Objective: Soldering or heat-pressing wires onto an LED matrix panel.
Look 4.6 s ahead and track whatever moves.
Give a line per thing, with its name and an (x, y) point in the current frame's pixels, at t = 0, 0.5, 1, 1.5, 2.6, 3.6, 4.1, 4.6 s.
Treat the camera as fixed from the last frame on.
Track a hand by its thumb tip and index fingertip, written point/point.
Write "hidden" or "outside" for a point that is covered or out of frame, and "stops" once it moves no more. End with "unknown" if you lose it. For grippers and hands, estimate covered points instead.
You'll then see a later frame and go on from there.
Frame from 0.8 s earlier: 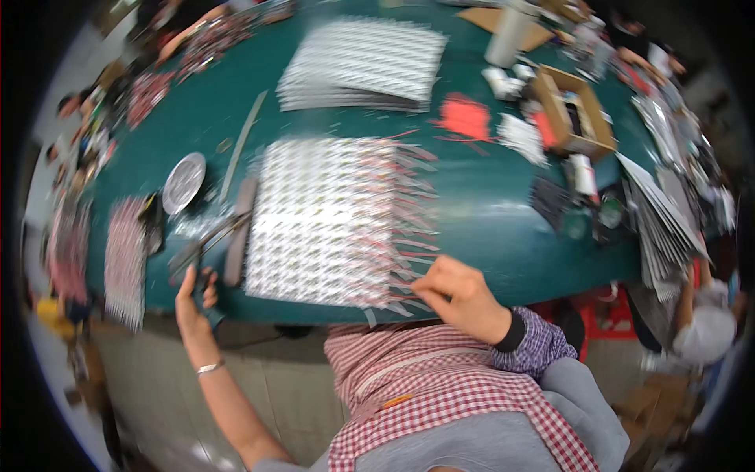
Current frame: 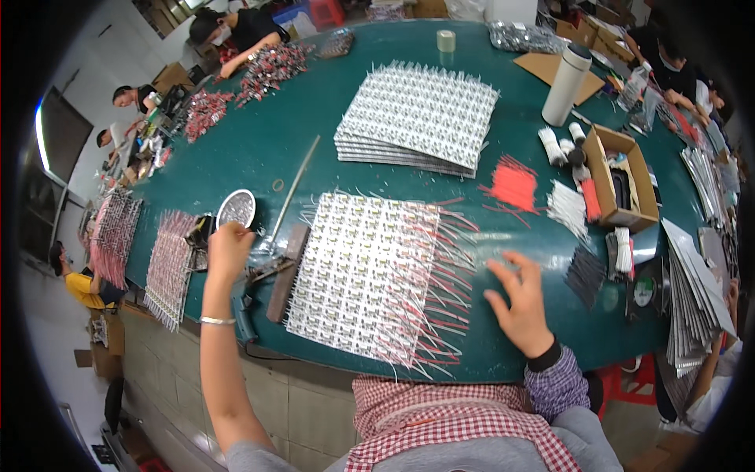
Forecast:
long thin pale strip: (294, 189) (298, 176) (289, 327) (336, 388) (336, 390) (330, 390) stops
left hand: (249, 234)/(243, 233) (279, 214)/(273, 211) (290, 378)/(299, 376) (335, 434)/(343, 431) (333, 439)/(336, 435) (330, 440)/(324, 429) stops
right hand: (495, 293)/(495, 263) (525, 268)/(526, 244) (427, 304)/(406, 267) (384, 337)/(368, 288) unknown

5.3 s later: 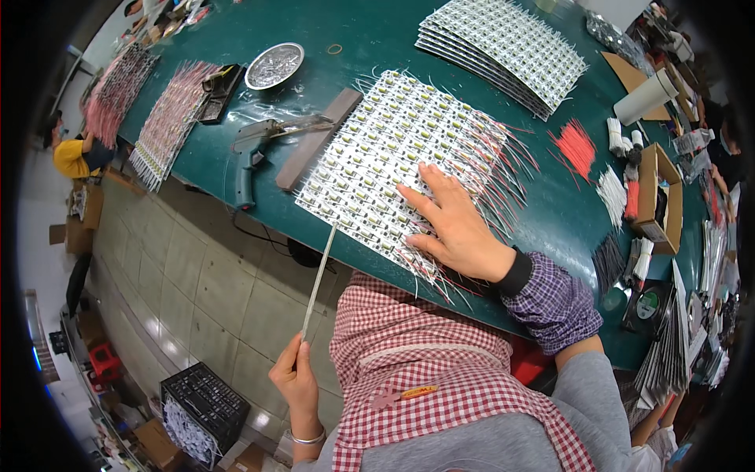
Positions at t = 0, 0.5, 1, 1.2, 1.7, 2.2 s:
long thin pale strip: (317, 281) (289, 274) (315, 274) (329, 272) (338, 269) (348, 257)
left hand: (303, 342)/(298, 332) (297, 336)/(295, 328) (305, 342)/(300, 329) (308, 338)/(307, 323) (310, 335)/(309, 315) (318, 325)/(319, 306)
right hand: (411, 238)/(403, 190) (359, 232)/(358, 215) (357, 233)/(357, 217) (393, 224)/(390, 205) (424, 215)/(421, 182) (394, 192)/(389, 183)

